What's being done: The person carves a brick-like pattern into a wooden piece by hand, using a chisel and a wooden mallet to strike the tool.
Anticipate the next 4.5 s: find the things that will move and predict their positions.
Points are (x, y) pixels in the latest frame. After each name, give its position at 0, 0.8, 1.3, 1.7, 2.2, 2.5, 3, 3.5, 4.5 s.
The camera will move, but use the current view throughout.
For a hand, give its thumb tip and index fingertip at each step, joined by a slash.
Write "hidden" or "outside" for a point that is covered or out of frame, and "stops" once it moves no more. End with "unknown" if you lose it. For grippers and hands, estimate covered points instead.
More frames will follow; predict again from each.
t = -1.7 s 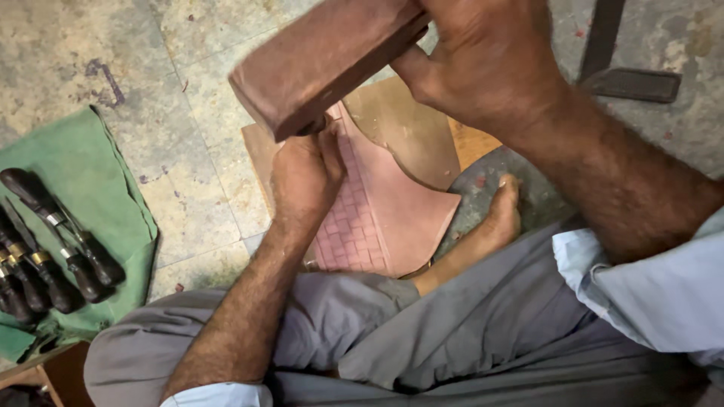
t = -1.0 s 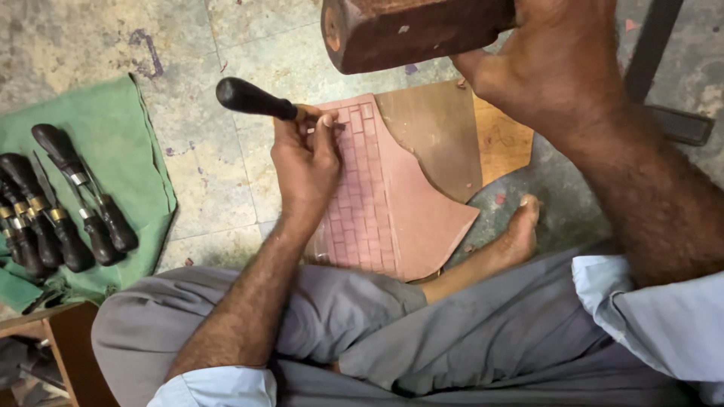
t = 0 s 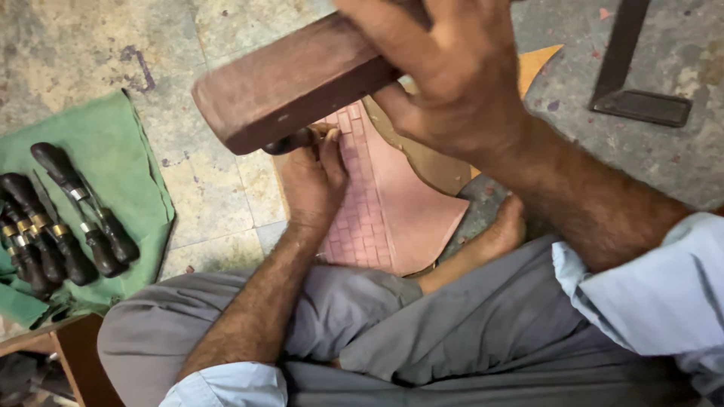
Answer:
wooden mallet: (339, 66) (343, 63) (347, 67) (359, 62) outside outside outside outside outside
dark-handled chisel with brass ferrule: (305, 137) (307, 135) (316, 134) (324, 132) (270, 77) (238, 61) (306, 56) (317, 49) (325, 51)
left hand: (334, 135)/(327, 130) (333, 135)/(326, 129) (333, 136)/(321, 125) (335, 134)/(323, 126) (305, 97)/(291, 84) (277, 88)/(264, 74) (329, 99)/(323, 76) (337, 98)/(331, 72) (330, 101)/(337, 79)
right hand: (384, 75)/(354, 9) (405, 72)/(358, 4) (401, 81)/(364, 18) (409, 76)/(378, 14) (433, 41)/outside (445, 29)/outside (442, 33)/outside outside outside

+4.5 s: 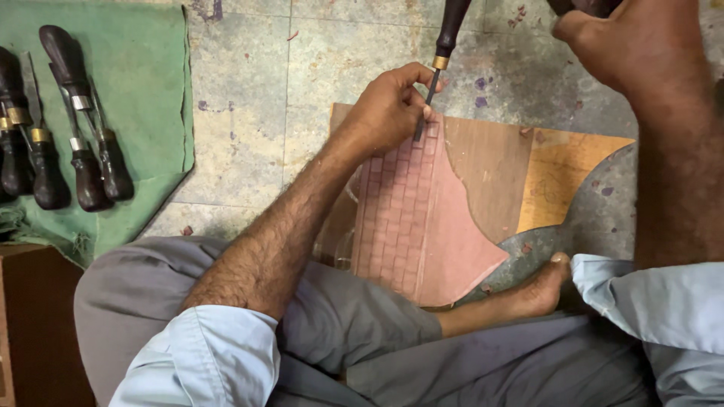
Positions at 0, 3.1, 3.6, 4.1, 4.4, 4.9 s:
wooden mallet: (583, 6) hidden hidden (581, 16) (596, 13) (580, 11)
left hand: (422, 107)/(439, 90) (435, 111)/(443, 97) (439, 115)/(447, 102) (425, 109)/(433, 87) stops

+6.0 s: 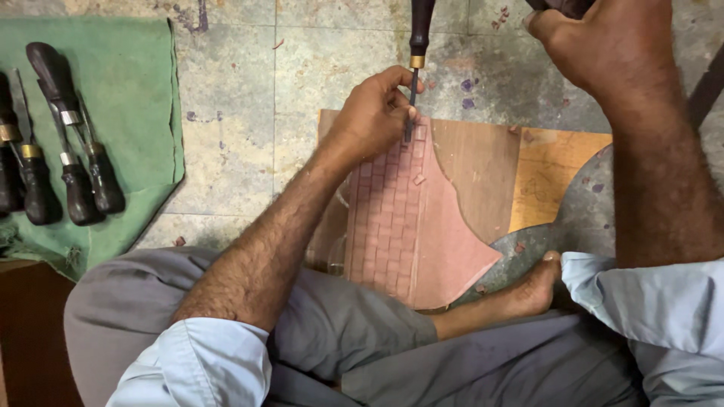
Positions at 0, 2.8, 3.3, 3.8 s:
wooden mallet: (566, 7) (548, 17) stops
right hand: (547, 29)/(572, 14) (546, 34)/(556, 24) (549, 27)/(561, 28) (540, 32)/(554, 23)

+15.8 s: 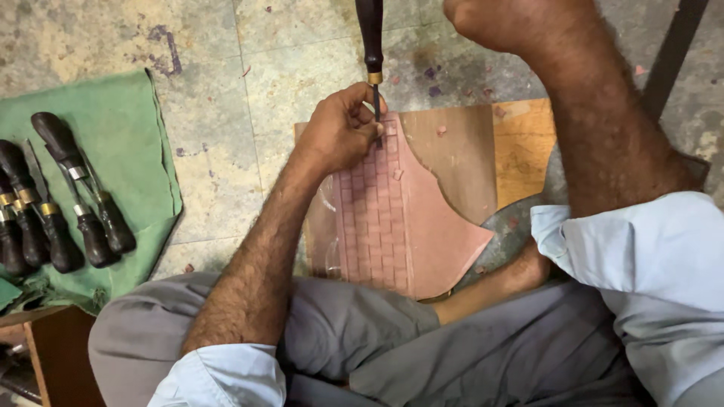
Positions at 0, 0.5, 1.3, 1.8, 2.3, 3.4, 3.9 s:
wooden mallet: hidden hidden (503, 11) (506, 83) (489, 81) (483, 73) (488, 91)
dark-handled chisel with brass ferrule: (374, 76) (373, 68) (329, 101) (351, 115) (359, 122) (327, 117) (379, 99)
left hand: (378, 128)/(381, 116) (378, 123)/(382, 110) (356, 138)/(355, 125) (367, 143)/(364, 135) (372, 150)/(372, 140) (351, 129)/(349, 121) (370, 145)/(362, 139)

